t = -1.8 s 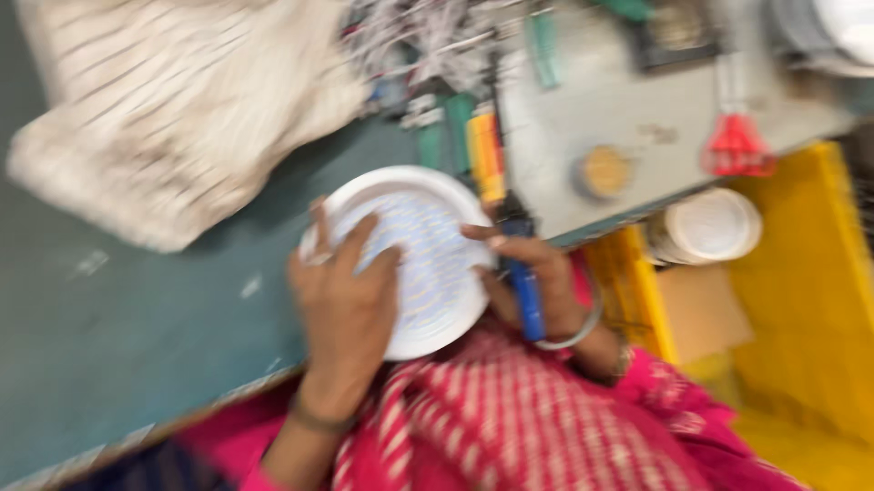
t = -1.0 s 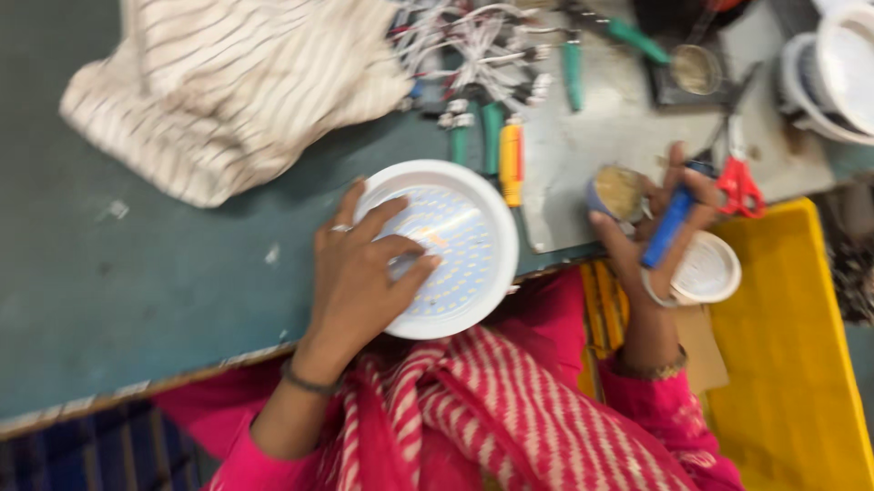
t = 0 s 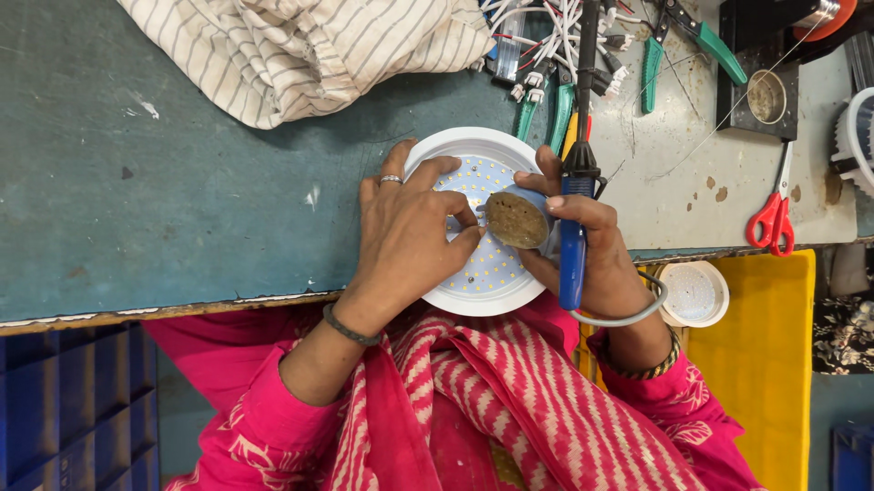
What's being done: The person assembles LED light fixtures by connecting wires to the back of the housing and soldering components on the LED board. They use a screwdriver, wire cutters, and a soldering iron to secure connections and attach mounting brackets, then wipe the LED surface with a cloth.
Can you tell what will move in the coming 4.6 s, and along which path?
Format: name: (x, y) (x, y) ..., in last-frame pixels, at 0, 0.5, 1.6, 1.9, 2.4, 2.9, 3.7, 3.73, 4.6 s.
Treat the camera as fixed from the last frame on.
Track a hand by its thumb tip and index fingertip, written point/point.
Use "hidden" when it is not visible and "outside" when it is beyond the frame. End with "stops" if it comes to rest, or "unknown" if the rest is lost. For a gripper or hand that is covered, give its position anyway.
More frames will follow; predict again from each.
blue soldering iron: (579, 166) (575, 167) (800, 206) (827, 215) (692, 242) (636, 249) (643, 247) (643, 247) (797, 247)
small blue flux tin: (519, 220) (518, 220) (710, 196) stops
right hand: (509, 253)/(549, 210) (511, 254)/(550, 208) (676, 213)/(774, 202) (694, 217)/(789, 217) (742, 272)/(726, 239) (652, 242)/(632, 236) (663, 236)/(639, 237) (661, 235)/(638, 236) (827, 236)/(804, 241)

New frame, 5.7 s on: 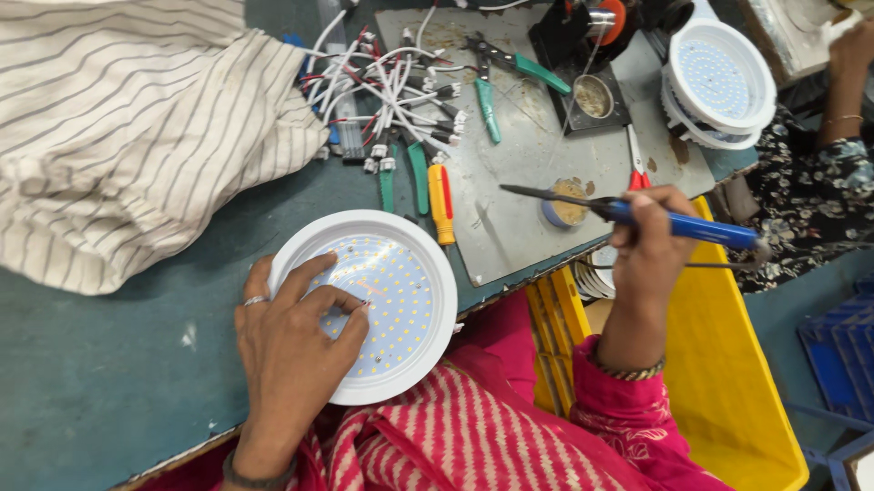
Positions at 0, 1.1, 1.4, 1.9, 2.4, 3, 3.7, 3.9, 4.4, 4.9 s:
round white LED light fixture: (362, 307) (358, 299) (357, 299) (357, 300) (355, 299) (356, 299) (355, 299) (356, 299) (356, 299) (333, 298)
blue soldering iron: (625, 213) (508, 256) (494, 257) (504, 263) (506, 264) (502, 262) (498, 260) (497, 260) (509, 255) (556, 235)
left hand: (357, 316)/(349, 311) (349, 310)/(344, 311) (351, 310)/(344, 312) (349, 312)/(343, 314) (349, 312)/(342, 314) (350, 311)/(344, 315) (346, 313)/(342, 315) (346, 312)/(342, 314) (348, 312)/(342, 316) (336, 332)/(323, 307)
right hand: (639, 199)/(633, 204) (515, 242)/(508, 249) (500, 243)/(496, 244) (508, 249)/(502, 253) (508, 253)/(504, 257) (504, 247)/(499, 253) (501, 246)/(496, 251) (500, 246)/(497, 254) (519, 240)/(514, 247) (573, 225)/(565, 234)

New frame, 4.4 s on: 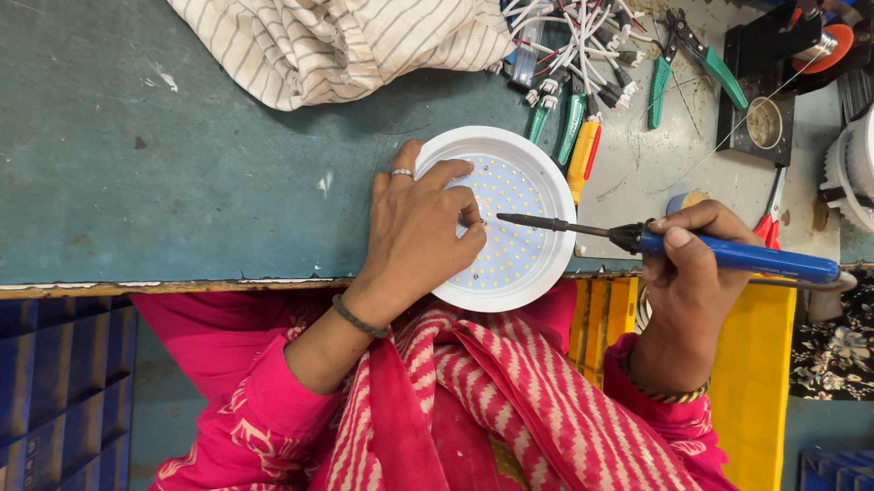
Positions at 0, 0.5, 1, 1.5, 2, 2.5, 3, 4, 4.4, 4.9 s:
round white LED light fixture: (485, 220) (484, 205) (414, 199) (515, 219) (491, 229) (462, 226) (449, 241) (460, 224) stops
blue soldering iron: (658, 243) (714, 244) (721, 260) (596, 228) (599, 250) (619, 250) (778, 218) (560, 178) (567, 180) (775, 221)
small blue flux tin: (688, 202) (688, 202) (688, 202) (688, 202) (688, 202) (688, 202) (698, 221) (502, 231) (508, 226) (678, 218)
left hand: (473, 228)/(464, 229) (473, 236)/(468, 209) (352, 176)/(347, 118) (516, 151)/(531, 136) (483, 245)/(476, 233) (475, 245)/(473, 239) (456, 256)/(449, 244) (456, 239)/(450, 232) (456, 240)/(451, 234) (455, 239)/(447, 240)
right hand: (681, 232)/(666, 237) (743, 242)/(723, 248) (761, 287)/(743, 263) (559, 273)/(580, 247) (544, 301)/(588, 280) (567, 295)/(615, 274) (665, 230)/(757, 214) (484, 261)/(535, 217) (490, 258)/(546, 216) (647, 230)/(750, 225)

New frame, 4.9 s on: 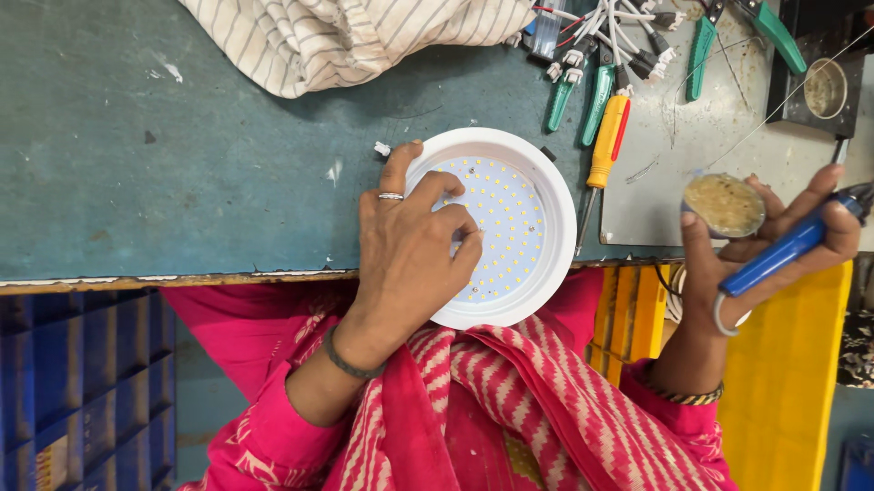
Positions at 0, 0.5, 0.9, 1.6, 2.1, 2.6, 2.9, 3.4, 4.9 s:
blue soldering iron: (840, 211) (827, 219) (813, 252) (774, 246) (779, 246) (776, 247) (777, 245) (775, 244) (662, 250)
right hand: (686, 217)/(809, 217) (700, 223)/(813, 217) (793, 265)/(823, 244) (801, 249)/(789, 237) (808, 244)/(792, 235) (806, 246)/(791, 237) (808, 246)/(793, 237) (805, 244)/(789, 235) (699, 247)/(672, 241)

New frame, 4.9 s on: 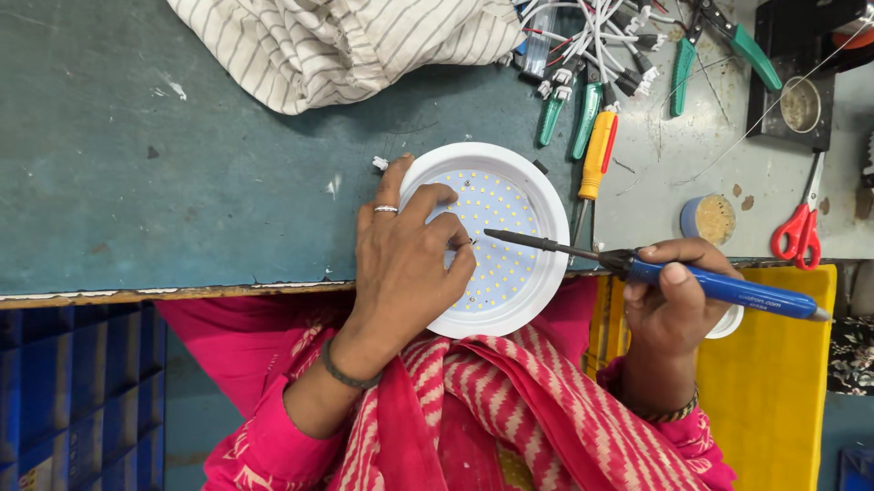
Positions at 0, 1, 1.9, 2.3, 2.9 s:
blue soldering iron: (645, 270) (642, 277) (642, 274) (689, 269) outside
left hand: (462, 248)/(456, 248) (461, 247)/(455, 247) (461, 249)/(454, 247) (467, 246)/(458, 246) (456, 224)/(451, 189)
right hand: (679, 268)/(654, 261) (663, 271)/(642, 264) (668, 269)/(645, 262) (742, 269)/(722, 259) outside

